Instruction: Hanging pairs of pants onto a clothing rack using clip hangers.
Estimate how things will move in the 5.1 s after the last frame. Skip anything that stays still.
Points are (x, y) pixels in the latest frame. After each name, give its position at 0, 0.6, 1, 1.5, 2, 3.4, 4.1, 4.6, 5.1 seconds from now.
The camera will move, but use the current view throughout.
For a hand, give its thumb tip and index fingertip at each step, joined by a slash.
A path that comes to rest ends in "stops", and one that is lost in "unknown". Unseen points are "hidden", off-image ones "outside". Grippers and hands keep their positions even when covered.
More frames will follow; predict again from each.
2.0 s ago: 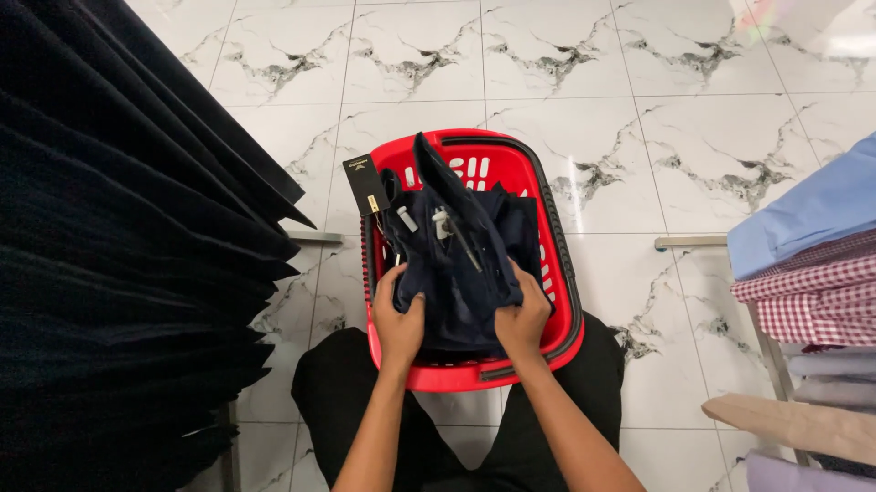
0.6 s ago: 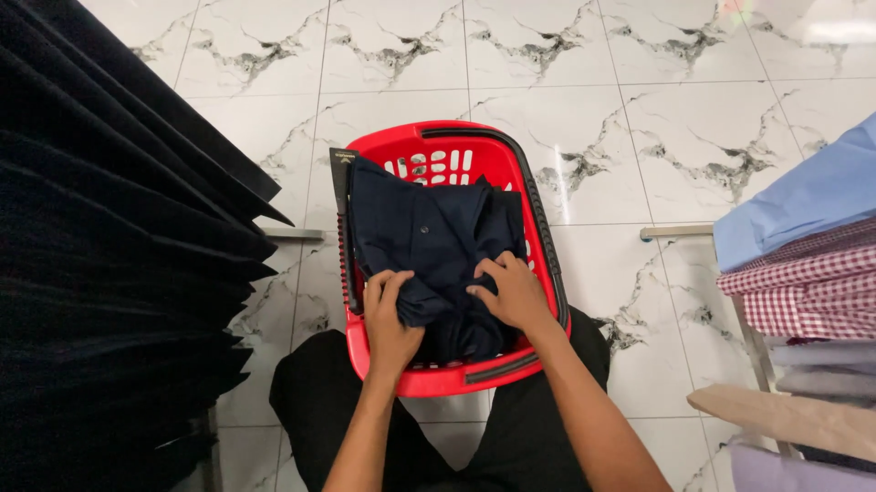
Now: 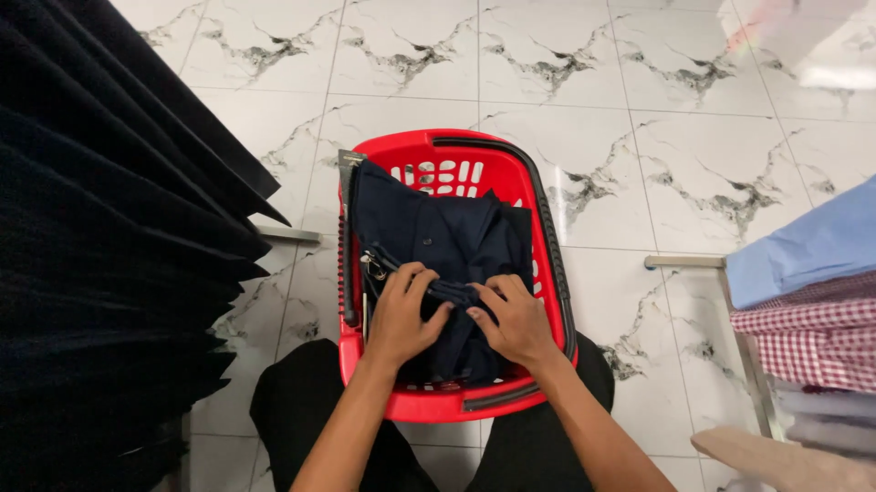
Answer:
left hand: (444, 301)/(437, 275) (463, 325)/(464, 295) (437, 310)/(448, 260) (434, 292)/(430, 253) (434, 284)/(442, 270) (435, 283)/(444, 282) (441, 288)/(444, 289) (436, 294)/(438, 293) (433, 289)/(434, 294)

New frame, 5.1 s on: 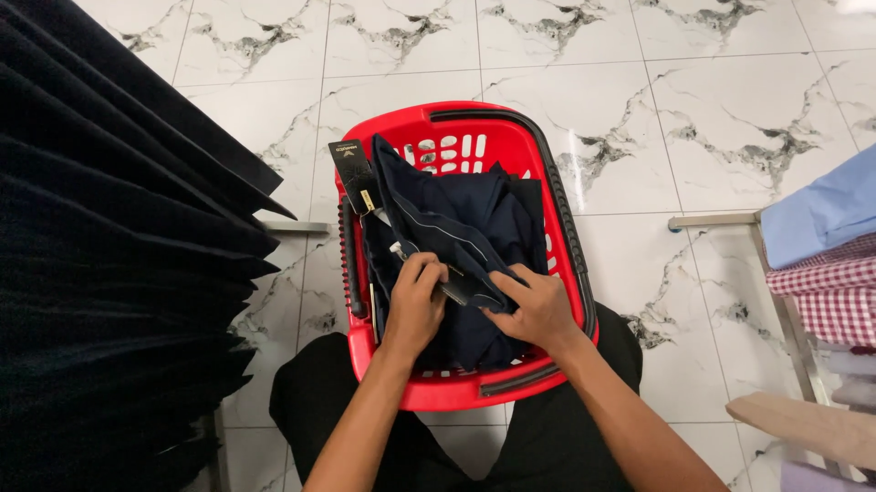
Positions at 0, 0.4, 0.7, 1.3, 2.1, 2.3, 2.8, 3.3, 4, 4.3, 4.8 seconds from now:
navy blue pants with tags: (457, 253) (459, 253) (457, 253) (455, 252) (470, 249) (475, 248) (448, 255) (452, 247) hidden hidden hidden
left hand: (442, 277)/(442, 284) (448, 281)/(438, 287) (449, 280)/(440, 286) (452, 282)/(456, 268) (420, 264)/(405, 228) (398, 262)/(389, 224) (413, 272)/(399, 248) (403, 268)/(407, 238) unknown
right hand: (480, 297)/(489, 280) (489, 291)/(480, 284) (496, 290)/(475, 287) (487, 295)/(474, 284) (504, 290)/(504, 267) (523, 302)/(509, 281) (446, 317)/(459, 320) (476, 291)/(520, 326) unknown

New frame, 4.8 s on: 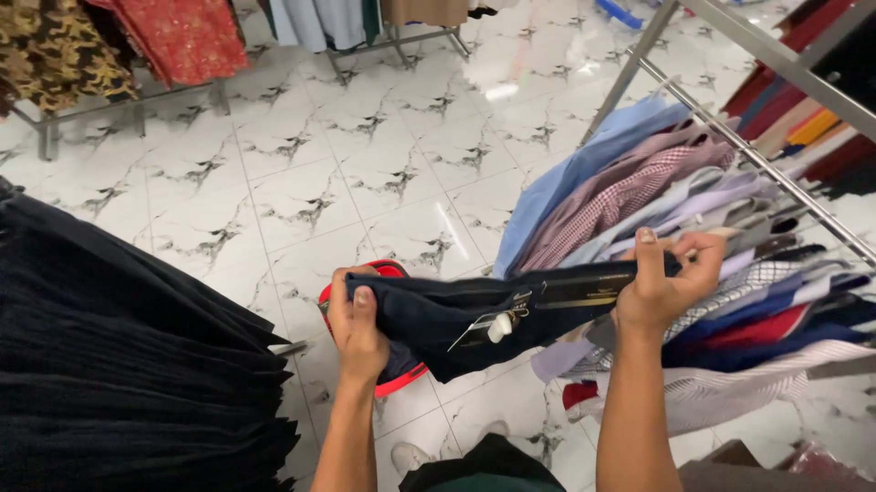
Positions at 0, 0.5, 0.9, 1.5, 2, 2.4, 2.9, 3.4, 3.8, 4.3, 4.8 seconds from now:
navy blue pants with tags: (493, 314) (577, 352) (614, 434) outside outside outside outside outside outside outside outside
left hand: (355, 289)/(378, 285) (448, 331)/(458, 332) (477, 445)/(487, 431) outside outside outside outside outside outside outside outside
right hand: (646, 227)/(666, 259) (725, 287)/(736, 307) (714, 390)/(710, 378) (623, 370)/(620, 339) (476, 343)/(486, 370) (354, 342)/(378, 367) (193, 415)/(236, 420) outside outside outside outside

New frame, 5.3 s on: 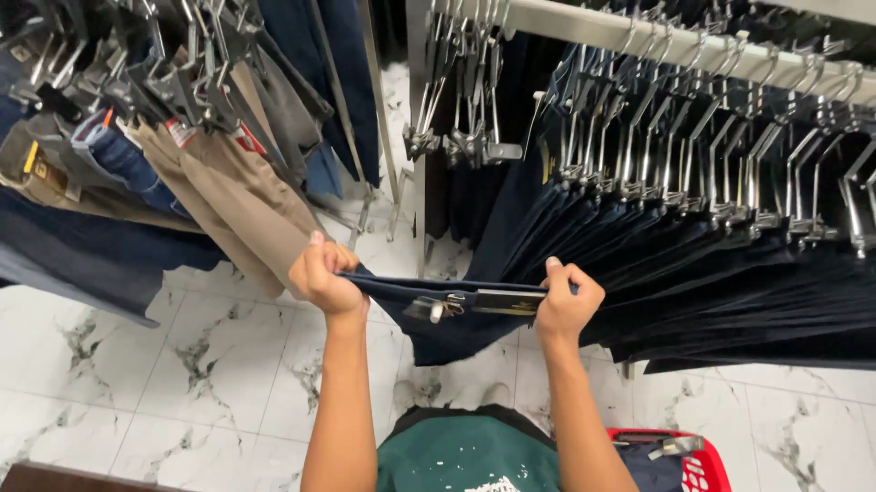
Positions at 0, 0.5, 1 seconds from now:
navy blue pants with tags: (445, 312) (476, 318) (503, 314)
left hand: (312, 238)/(330, 276) (343, 244)/(354, 284) (395, 235)/(395, 276)
right hand: (552, 260)/(546, 297) (561, 267)/(563, 303) (619, 262)/(607, 299)

